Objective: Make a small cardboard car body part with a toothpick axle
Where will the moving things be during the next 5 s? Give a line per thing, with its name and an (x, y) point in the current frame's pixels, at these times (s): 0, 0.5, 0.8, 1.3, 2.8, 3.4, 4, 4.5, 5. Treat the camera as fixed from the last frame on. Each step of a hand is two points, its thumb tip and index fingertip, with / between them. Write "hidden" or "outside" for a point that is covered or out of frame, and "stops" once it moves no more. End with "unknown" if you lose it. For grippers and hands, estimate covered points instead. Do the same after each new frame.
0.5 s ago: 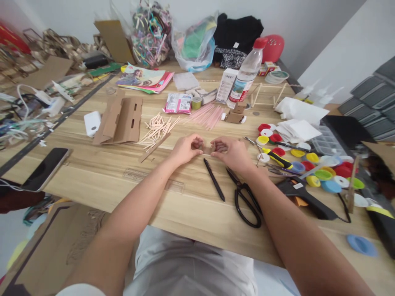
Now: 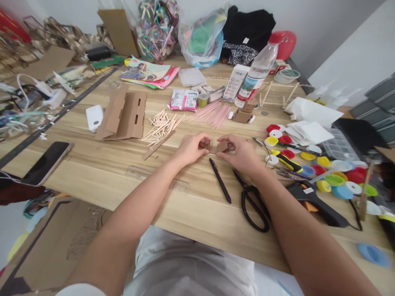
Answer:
small brown cardboard strip: (214, 147) (213, 147) (213, 146) (217, 149) (228, 141) (230, 139) (236, 150) (237, 159) (235, 155)
left hand: (207, 154)/(210, 143) (206, 153)/(210, 143) (208, 154)/(210, 144) (210, 149)/(209, 137) (233, 151)/(235, 148) (233, 153)/(226, 155) (232, 157)/(232, 158) (235, 159)/(239, 158) (232, 155)/(233, 152)
right hand: (217, 153)/(214, 144) (215, 149)/(213, 150) (215, 148)/(212, 148) (221, 154)/(216, 148) (239, 149)/(226, 157) (230, 153)/(230, 158) (248, 143)/(245, 136) (241, 144)/(230, 151) (239, 142)/(225, 146)

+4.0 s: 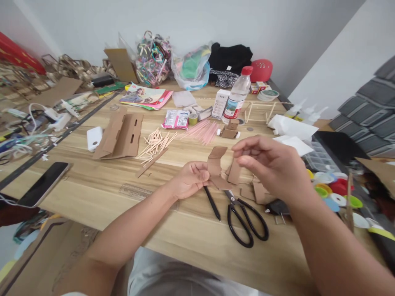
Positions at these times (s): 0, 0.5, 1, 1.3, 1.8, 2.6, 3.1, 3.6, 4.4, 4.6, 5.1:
small brown cardboard strip: (216, 168) (218, 176) (217, 172) (217, 169) (220, 173) (212, 165) stops
left hand: (210, 175)/(215, 175) (213, 177)/(223, 175) (212, 173)/(217, 169) (212, 172)/(214, 168) (216, 176)/(220, 175) (218, 166)/(206, 164) (218, 168)/(206, 163) (212, 167)/(204, 163) stops
right hand: (223, 162)/(223, 156) (220, 163)/(212, 169) (219, 160)/(208, 164) (218, 158)/(212, 167) (223, 162)/(224, 171) (211, 165)/(217, 165) (214, 165)/(218, 164) (215, 166)/(219, 166) (212, 166)/(218, 164) (211, 167)/(218, 165) (211, 166)/(216, 168)

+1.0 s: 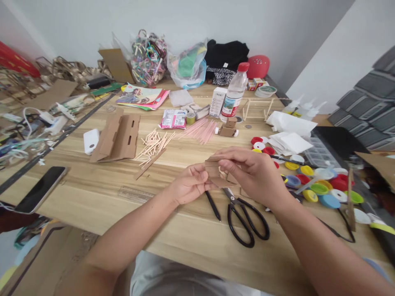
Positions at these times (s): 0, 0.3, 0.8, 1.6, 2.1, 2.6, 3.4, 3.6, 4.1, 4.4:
small brown cardboard strip: (215, 172) (215, 169) (218, 173) (210, 165) (211, 168) (211, 166) (211, 167) (210, 166) (209, 165) (212, 168)
left hand: (209, 173)/(215, 169) (209, 172)/(212, 168) (214, 176)/(219, 175) (216, 166)/(204, 164) (216, 168)/(204, 163) (210, 167)/(202, 163) (210, 167)/(201, 162) (209, 167)/(201, 162) (211, 167)/(202, 163) (213, 167)/(204, 163)
right hand: (216, 160)/(206, 164) (216, 158)/(210, 167) (221, 162)/(222, 170) (208, 165)/(215, 165) (212, 164)/(217, 164) (213, 166)/(218, 165) (210, 166)/(216, 163) (209, 167)/(216, 165) (209, 166)/(214, 167) (208, 166)/(215, 163)

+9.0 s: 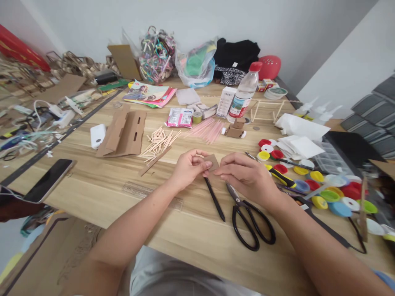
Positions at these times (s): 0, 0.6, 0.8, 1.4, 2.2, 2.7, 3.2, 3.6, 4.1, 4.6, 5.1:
small brown cardboard strip: (212, 165) (214, 162) (216, 161) (216, 163) (218, 169) (217, 167) (220, 168) stops
left hand: (220, 165)/(209, 158) (217, 164)/(211, 159) (217, 166)/(213, 158) (223, 166)/(214, 162) (230, 173)/(208, 177) (227, 171)/(211, 183) (224, 167)/(210, 181) (221, 163)/(209, 179) (227, 172)/(214, 182) (227, 171)/(210, 184) (226, 170)/(205, 183)
right hand: (217, 171)/(208, 176) (216, 165)/(218, 157) (216, 164)/(218, 159) (215, 162)/(229, 177) (214, 163)/(223, 180) (216, 163)/(222, 181) (228, 167)/(225, 184) (217, 176)/(216, 185) (223, 159)/(232, 180) (219, 164)/(233, 182) (217, 164)/(231, 181)

